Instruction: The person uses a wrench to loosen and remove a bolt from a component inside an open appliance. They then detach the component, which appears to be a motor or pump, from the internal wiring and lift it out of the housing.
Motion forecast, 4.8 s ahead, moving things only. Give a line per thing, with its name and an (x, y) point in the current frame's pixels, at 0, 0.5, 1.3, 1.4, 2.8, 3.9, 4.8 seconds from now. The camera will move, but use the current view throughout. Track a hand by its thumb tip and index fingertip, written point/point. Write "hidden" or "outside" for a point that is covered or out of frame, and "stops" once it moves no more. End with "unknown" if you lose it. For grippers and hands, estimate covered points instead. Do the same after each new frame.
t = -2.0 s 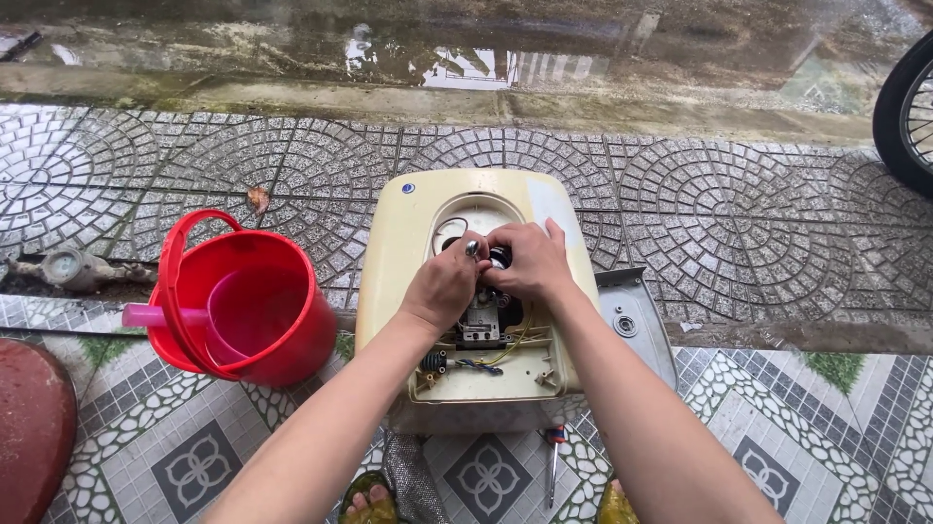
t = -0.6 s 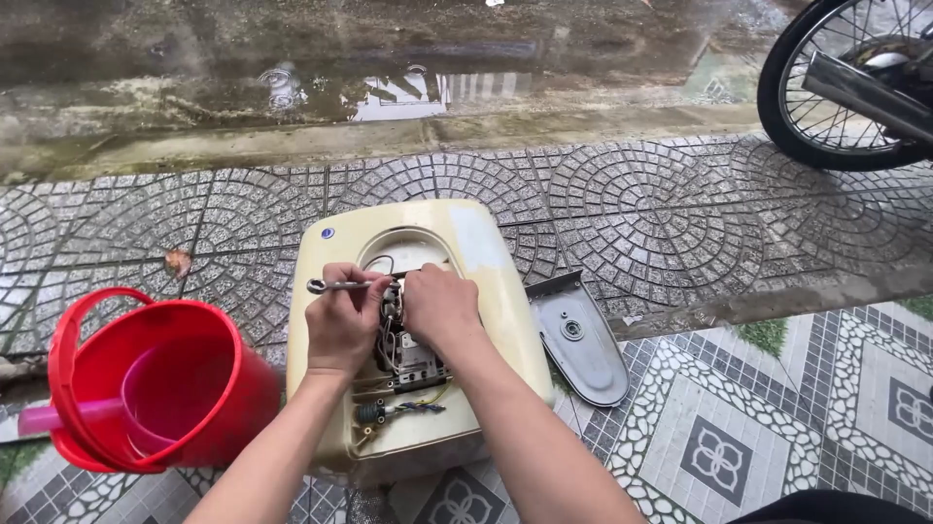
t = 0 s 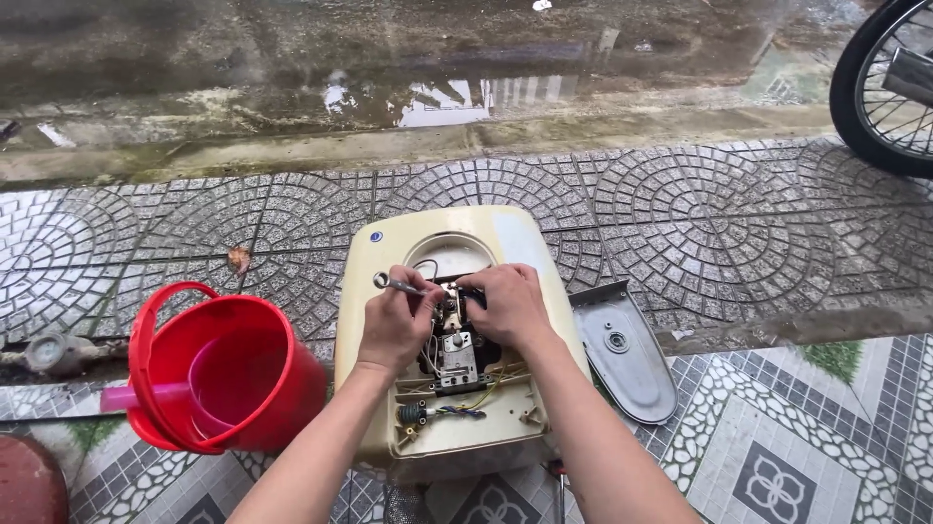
silver combination wrench: (407, 288) (415, 290) (423, 292) (424, 291) (429, 293) (415, 292) (424, 294)
left hand: (445, 292)/(422, 290) (446, 298)/(429, 294) (451, 297)/(439, 295) (449, 297)/(439, 295) (456, 301)/(441, 297) (444, 291)/(428, 294) (453, 301)/(436, 297)
right hand: (468, 303)/(459, 286) (462, 301)/(455, 285) (460, 301)/(454, 284) (462, 301)/(454, 285) (468, 299)/(452, 284) (450, 308)/(451, 304) (449, 312)/(450, 287)

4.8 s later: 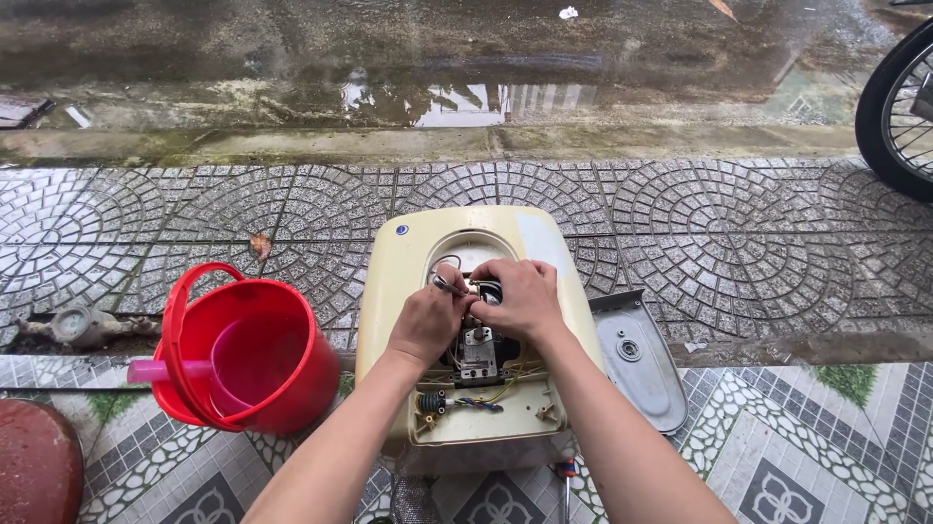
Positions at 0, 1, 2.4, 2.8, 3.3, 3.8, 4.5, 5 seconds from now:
right hand: (473, 306)/(474, 282) (474, 302)/(474, 296) (485, 299)/(476, 286) (486, 298)/(476, 288) (488, 295)/(478, 286) (489, 295)/(478, 286) (484, 300)/(477, 291) (475, 302)/(479, 294)

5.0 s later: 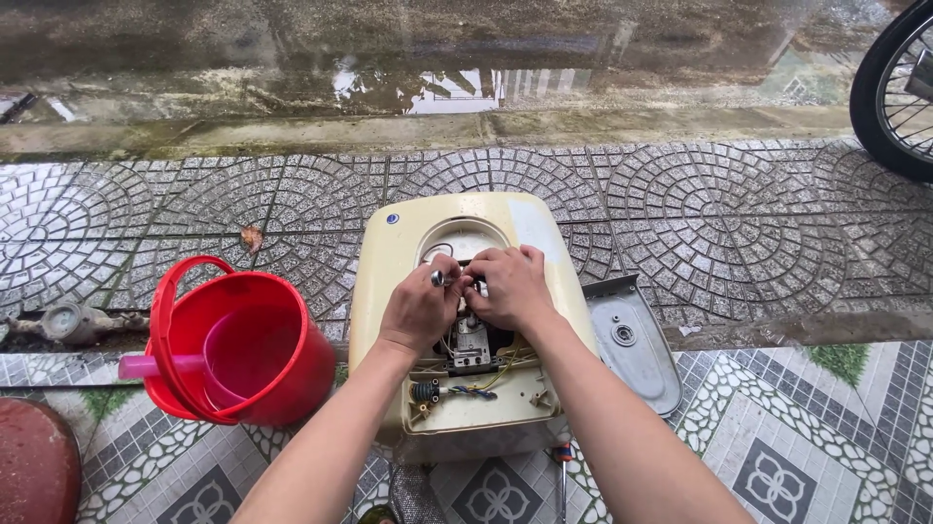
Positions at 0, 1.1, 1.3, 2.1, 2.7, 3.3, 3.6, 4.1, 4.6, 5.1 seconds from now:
silver combination wrench: (443, 279) (421, 267) (411, 267) (414, 266) (417, 265) (437, 275) (438, 274) (421, 272) (430, 275) (439, 274)
left hand: (469, 280)/(454, 279) (459, 271)/(435, 272) (450, 264)/(431, 270) (443, 260)/(433, 269) (446, 260)/(433, 269) (467, 281)/(455, 278) (467, 285)/(456, 280) (457, 269)/(435, 272) (461, 277)/(443, 276) (466, 284)/(453, 278)
right hand: (467, 291)/(471, 283) (470, 300)/(470, 271) (468, 299)/(465, 276) (463, 295)/(467, 277) (465, 290)/(466, 284) (471, 297)/(465, 271) (470, 297)/(465, 274) (464, 291)/(462, 281) (484, 268)/(472, 261) (491, 267)/(480, 256)

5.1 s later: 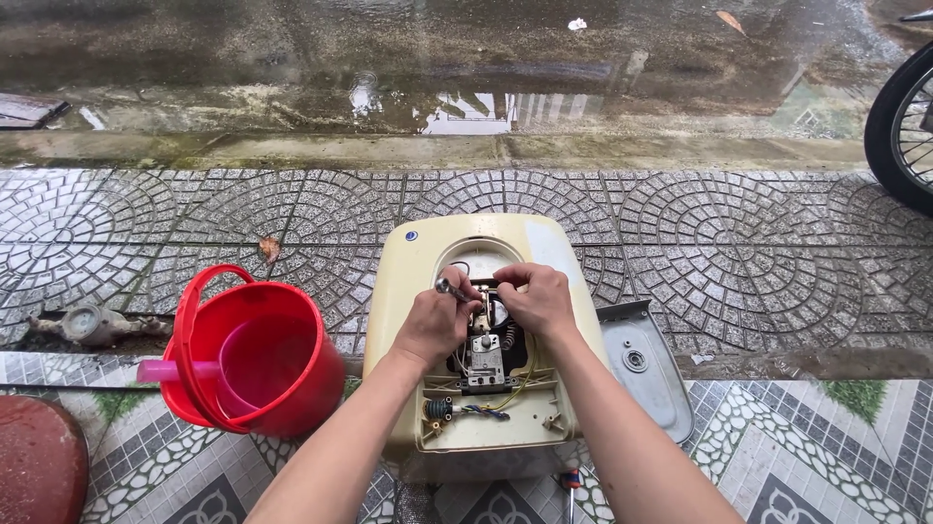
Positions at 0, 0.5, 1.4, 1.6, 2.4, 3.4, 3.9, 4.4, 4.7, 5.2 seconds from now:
silver combination wrench: (453, 291) (439, 288) (462, 274) (471, 274) (411, 284) (420, 287) (426, 288) (438, 290) (449, 282) (481, 279)
left hand: (479, 302)/(467, 296) (471, 288)/(448, 288) (479, 293)/(470, 284) (484, 294)/(475, 282) (438, 283)/(416, 284) (449, 285)/(424, 287) (456, 287)/(432, 288) (468, 295)/(450, 292) (474, 295)/(460, 287) (490, 298)/(484, 285)
right hand: (505, 286)/(494, 276) (483, 299)/(477, 293) (492, 280)/(491, 277) (509, 279)/(507, 265) (522, 276)/(542, 247) (478, 317)/(482, 286) (480, 320)/(483, 287) (481, 328)/(482, 287) stops

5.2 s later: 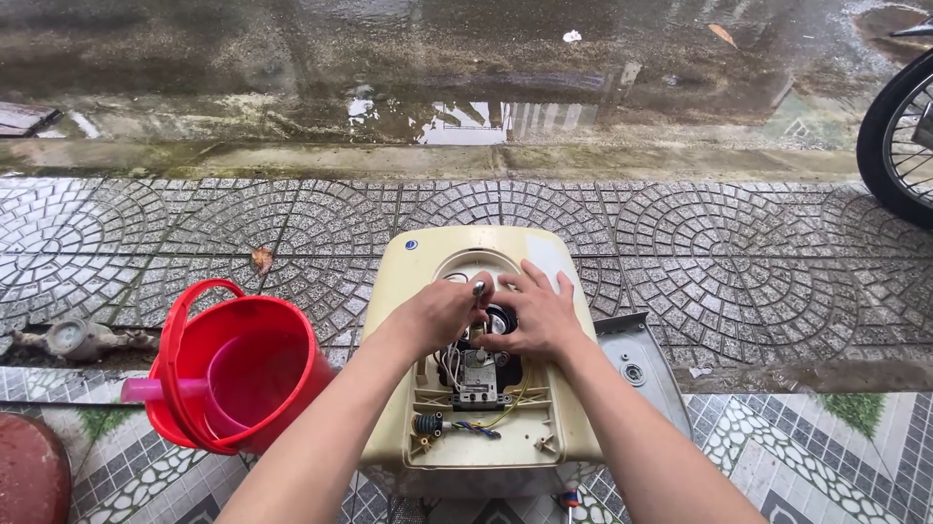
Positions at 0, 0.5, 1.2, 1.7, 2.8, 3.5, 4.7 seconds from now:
silver combination wrench: (478, 294) (476, 296) (440, 307) (494, 304) (449, 315) (456, 327) (461, 323)
left hand: (488, 314)/(481, 300) (487, 314)/(476, 301) (470, 312)/(453, 307) (494, 326)/(488, 307) (479, 322)/(464, 315) (487, 327)/(467, 324) (486, 324)/(471, 322)

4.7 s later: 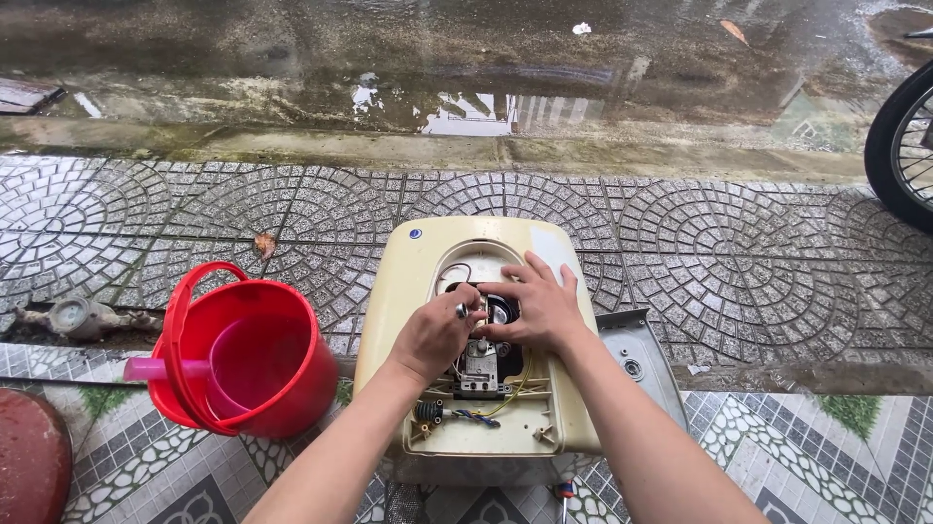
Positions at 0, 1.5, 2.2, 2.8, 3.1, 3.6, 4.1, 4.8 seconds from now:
silver combination wrench: (464, 311) (490, 290) (417, 274) (420, 281) (424, 282) (463, 283) (473, 281) (428, 284)
left hand: (488, 314)/(473, 311) (497, 305)/(484, 293) (446, 268)/(424, 277) (450, 273)/(430, 283) (456, 277)/(435, 286) (484, 303)/(476, 294) (484, 296)/(473, 289) (452, 278)/(435, 285)
right hand: (479, 333)/(481, 290) (482, 334)/(489, 293) (471, 310)/(476, 300) (481, 315)/(477, 309) (492, 309)/(482, 289) (493, 313)/(484, 287) (485, 305)/(486, 294) (481, 314)/(480, 306)

